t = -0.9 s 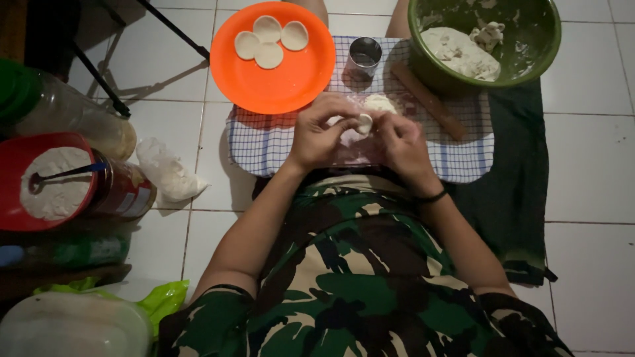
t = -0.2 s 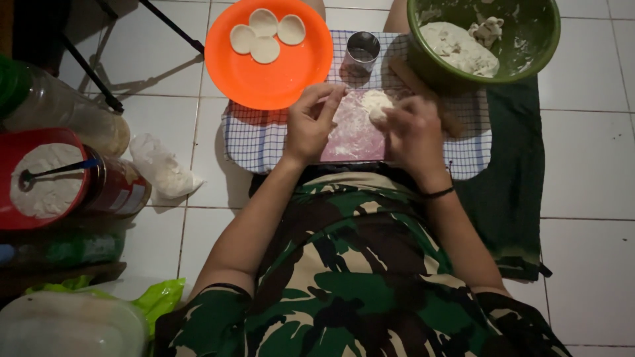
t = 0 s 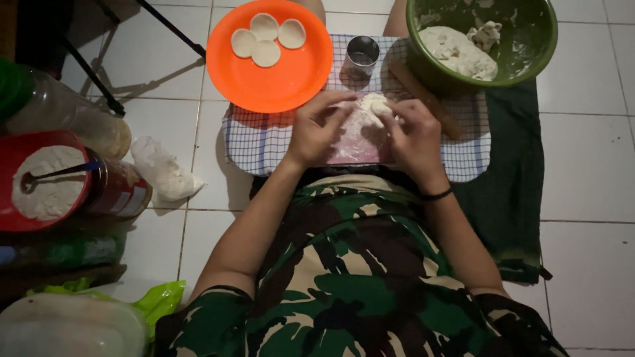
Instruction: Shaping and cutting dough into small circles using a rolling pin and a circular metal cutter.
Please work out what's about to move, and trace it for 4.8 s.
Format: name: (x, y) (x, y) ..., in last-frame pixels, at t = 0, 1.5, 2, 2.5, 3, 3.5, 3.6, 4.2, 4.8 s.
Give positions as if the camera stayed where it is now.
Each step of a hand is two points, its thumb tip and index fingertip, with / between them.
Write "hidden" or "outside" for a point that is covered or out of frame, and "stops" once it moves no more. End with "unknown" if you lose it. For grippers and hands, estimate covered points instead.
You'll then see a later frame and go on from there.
small white dough piece: (380, 109) (375, 106) (387, 91) (356, 122) (359, 122) (367, 121) (362, 112) (360, 116) (398, 97)
left hand: (351, 108)/(353, 93) (359, 117)/(360, 98) (354, 108)/(354, 88) (369, 132)/(366, 109) (357, 128)/(363, 107) (367, 128)/(368, 108) (361, 117)/(363, 101) (355, 113)/(354, 108) (357, 110)/(360, 97)
right hand: (379, 115)/(382, 106) (378, 109)/(377, 105) (384, 97)/(388, 88) (361, 122)/(360, 119) (354, 130)/(358, 109) (373, 121)/(369, 111) (370, 123)/(368, 100) (358, 129)/(364, 106) (394, 101)/(399, 94)

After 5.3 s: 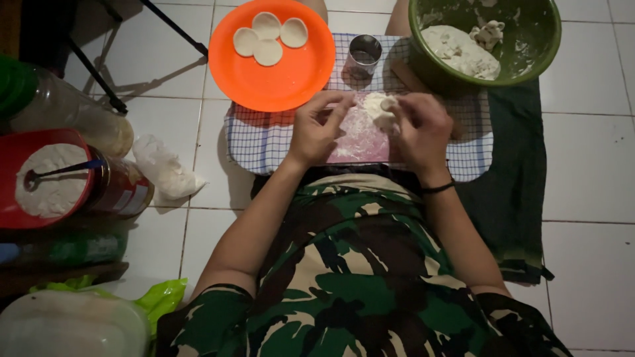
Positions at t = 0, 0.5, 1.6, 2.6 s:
small white dough piece: (389, 105) (354, 120) (372, 119) (367, 119)
left hand: (348, 102)/(353, 95) (359, 114)/(358, 104) (366, 128)/(373, 106) (368, 126)/(370, 104)
right hand: (389, 105)/(394, 100) (365, 120)/(359, 109) (367, 116)/(367, 107) (373, 116)/(371, 106)

